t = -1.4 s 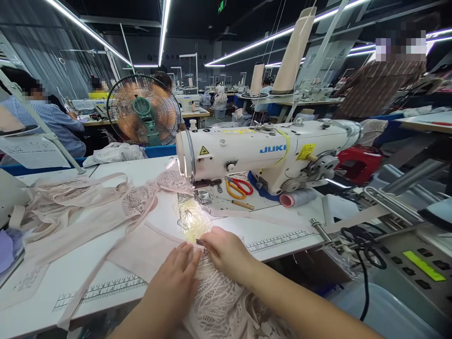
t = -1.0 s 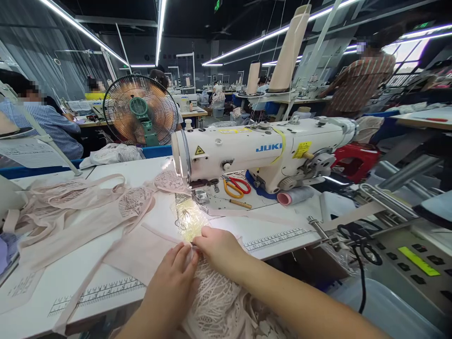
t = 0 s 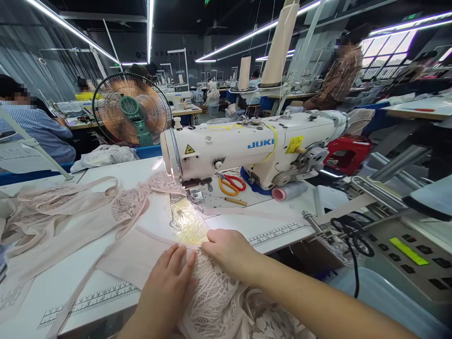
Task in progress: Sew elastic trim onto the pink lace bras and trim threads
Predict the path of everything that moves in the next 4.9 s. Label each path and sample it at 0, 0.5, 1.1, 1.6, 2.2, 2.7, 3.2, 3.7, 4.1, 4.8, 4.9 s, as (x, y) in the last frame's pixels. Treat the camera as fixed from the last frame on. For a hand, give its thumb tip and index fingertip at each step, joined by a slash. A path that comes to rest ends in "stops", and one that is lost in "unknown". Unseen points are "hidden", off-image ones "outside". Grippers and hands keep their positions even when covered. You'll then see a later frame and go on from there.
pink lace bra: (208, 301) (192, 298) (193, 303) (196, 304) (196, 298) (197, 297) (197, 292) (207, 295) (211, 296) (214, 294) (215, 294)
small dark flat metal tool: (193, 246) (195, 246) (177, 250) (175, 249) hidden hidden hidden (191, 250) (194, 250) (200, 249) (200, 248)
left hand: (191, 276)/(194, 254) (160, 269)/(181, 253) (180, 284)/(185, 261) (181, 283)/(185, 260) (182, 283)/(186, 257) (182, 281)/(185, 258) (181, 280)/(187, 257) (200, 286)/(200, 259) (198, 285)/(201, 258) (213, 293)/(207, 258) (213, 293)/(209, 259)
right hand: (214, 254)/(212, 256) (202, 249)/(198, 249) (186, 254)/(184, 256) (184, 255)/(182, 256) (200, 256)/(199, 261) (193, 255)/(191, 257) (210, 250)/(206, 255) (200, 254)/(196, 254) (206, 255)/(205, 256) stops

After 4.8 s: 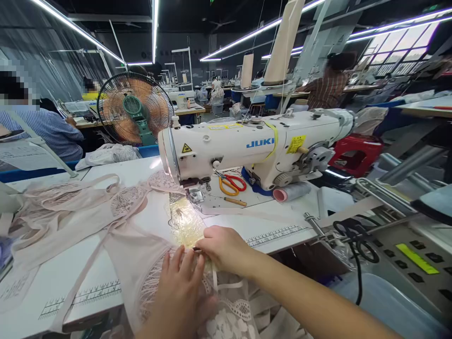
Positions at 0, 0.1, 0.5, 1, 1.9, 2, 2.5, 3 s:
pink lace bra: (209, 294) (210, 294) (214, 292) (215, 292) (216, 292) (215, 293) (200, 301) (180, 271)
small dark flat metal tool: (197, 249) (197, 248) (208, 247) (221, 247) (222, 246) (225, 241) hidden hidden
left hand: (208, 292)/(204, 257) (208, 292)/(205, 259) (205, 289)/(209, 255) (203, 287)/(209, 256) (205, 286)/(211, 253) (204, 288)/(211, 253) (196, 302)/(198, 270) (193, 318)/(202, 278)
right hand: (203, 252)/(200, 252) (203, 252)/(202, 253) (214, 251)/(212, 253) (233, 251)/(228, 253) (232, 247)/(230, 250) (233, 243)/(225, 242) (194, 255)/(195, 257) (196, 228)/(195, 229)

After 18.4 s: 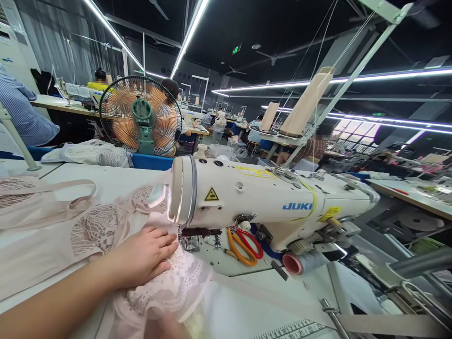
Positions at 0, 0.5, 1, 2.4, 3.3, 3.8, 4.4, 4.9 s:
pink lace bra: (166, 281) (148, 283) (125, 277) (116, 271) (119, 254) (119, 248) (118, 248) (118, 259)
left hand: (171, 262)/(181, 247) (118, 277)/(142, 256) (171, 283)/(180, 268) (176, 282)/(181, 284) (174, 260)/(174, 262) (172, 254)/(179, 258) (172, 238)/(179, 238) (168, 236)/(173, 234)

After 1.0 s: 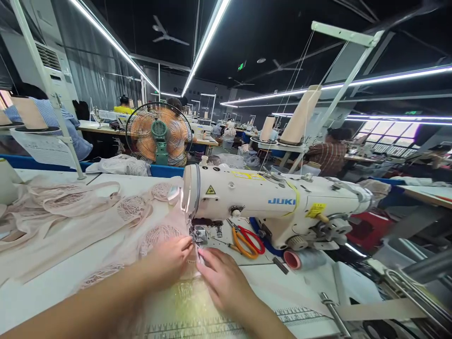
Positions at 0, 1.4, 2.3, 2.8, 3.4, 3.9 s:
pink lace bra: (152, 254) (145, 250) (146, 239) (146, 236) (145, 236) (144, 246)
left hand: (185, 262)/(192, 253) (189, 261)/(193, 265) (187, 245)/(187, 249) (186, 241)/(191, 247) (185, 230)/(191, 231) (182, 229)/(186, 229)
right hand: (208, 279)/(196, 267) (203, 277)/(191, 265) (191, 263)/(190, 250) (196, 263)/(194, 250) (207, 257)/(204, 264) (245, 242)/(243, 241)

